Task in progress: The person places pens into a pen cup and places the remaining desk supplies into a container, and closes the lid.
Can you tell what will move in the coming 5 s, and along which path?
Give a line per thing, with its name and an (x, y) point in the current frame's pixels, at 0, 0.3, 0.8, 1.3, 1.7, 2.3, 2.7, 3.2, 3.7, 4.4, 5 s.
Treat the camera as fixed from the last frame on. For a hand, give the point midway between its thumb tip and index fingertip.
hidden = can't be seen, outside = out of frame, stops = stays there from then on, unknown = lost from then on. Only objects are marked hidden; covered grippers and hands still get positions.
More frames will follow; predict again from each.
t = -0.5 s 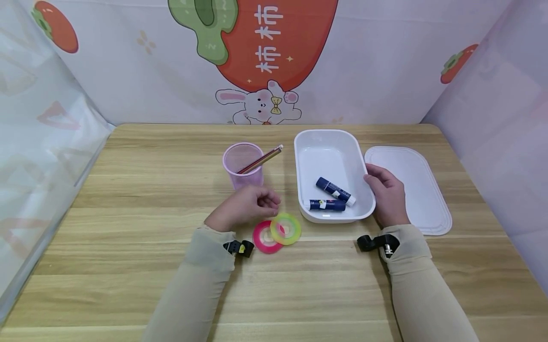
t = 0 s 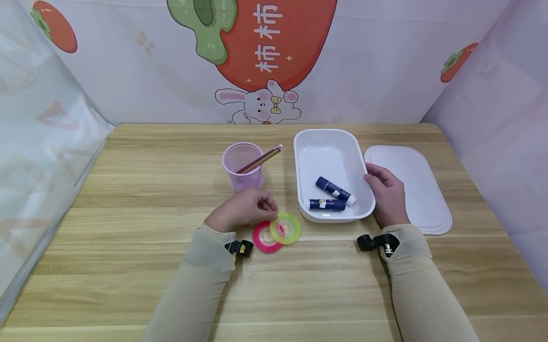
yellow-green tape roll: (285, 229) (285, 229) (286, 230) (284, 226) (284, 218) (287, 200) (295, 193) (309, 192) (317, 194) (314, 193) (313, 187)
left hand: (276, 218) (275, 219) (276, 219) (276, 215) (273, 208) (274, 193) (280, 188) (292, 188) (301, 193) (302, 195) (297, 192)

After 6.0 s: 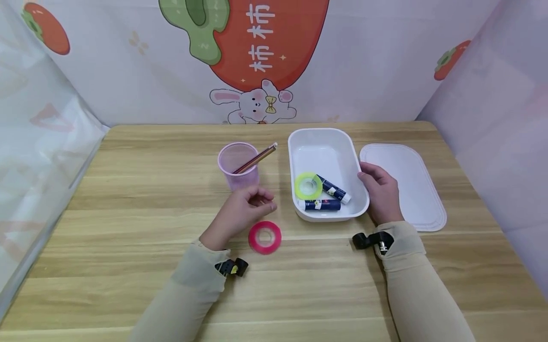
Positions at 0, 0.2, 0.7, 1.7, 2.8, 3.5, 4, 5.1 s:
pink tape roll: (265, 237) (265, 237) (265, 237) (265, 237) (265, 227) (267, 224) (269, 219) (270, 215)
left hand: (275, 205) (269, 214) (263, 225) (264, 226) (265, 214) (267, 210) (269, 204) (271, 198)

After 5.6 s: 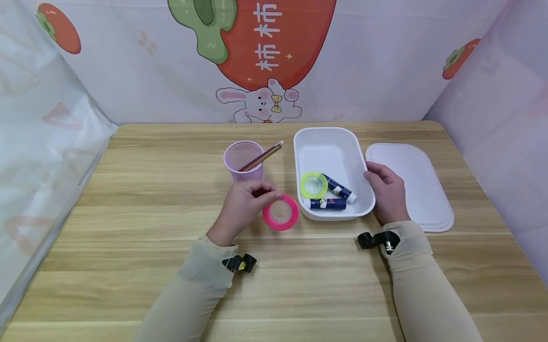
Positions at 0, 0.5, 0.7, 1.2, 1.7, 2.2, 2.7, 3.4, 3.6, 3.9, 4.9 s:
pink tape roll: (281, 212) (282, 211) (285, 210) (290, 206) (292, 201) (302, 193) (310, 190) (318, 195) (318, 198) (319, 202) (322, 203)
left hand: (281, 195) (284, 194) (288, 193) (291, 187) (289, 182) (290, 183) (297, 187) (306, 189) (309, 190) (312, 192) (298, 171)

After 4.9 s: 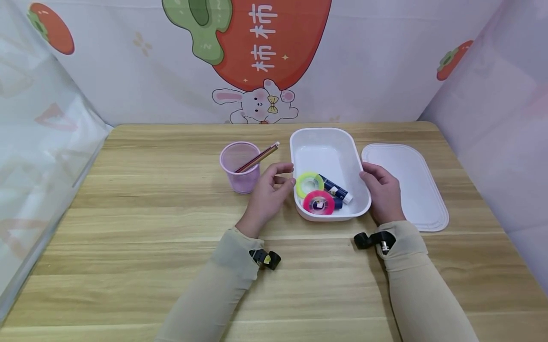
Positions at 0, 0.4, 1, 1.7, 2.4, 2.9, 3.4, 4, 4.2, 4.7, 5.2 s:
right hand: (362, 167) (362, 166) (362, 167) (362, 168) (370, 165) (388, 163) (406, 164) (416, 167) (420, 168) (425, 171) (434, 174)

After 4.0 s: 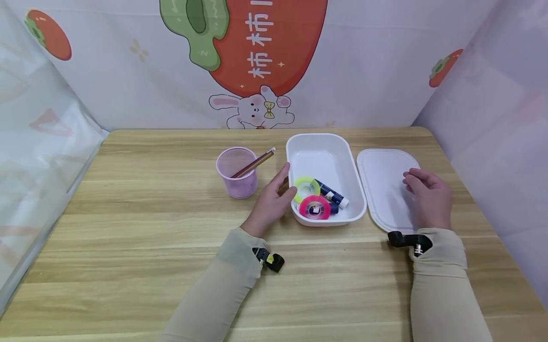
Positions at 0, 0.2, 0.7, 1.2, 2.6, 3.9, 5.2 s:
right hand: (410, 172) (414, 173) (418, 175) (427, 178) (438, 188) (438, 195) unknown

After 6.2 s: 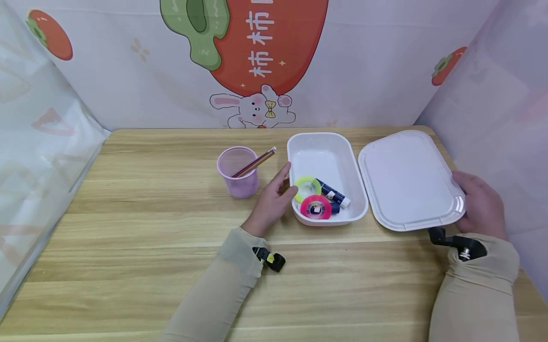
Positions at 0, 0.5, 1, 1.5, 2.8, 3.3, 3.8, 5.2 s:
white plastic lid: (409, 181) (411, 176) (406, 171) (406, 165) (394, 157) (388, 156) (378, 155) (372, 162)
left hand: (294, 172) (294, 172) (294, 172) (294, 173) (336, 179) (369, 168) (387, 159) (356, 162)
right hand: (453, 173) (454, 165) (445, 158) (435, 153) (413, 153) (407, 153) (395, 156) (407, 155)

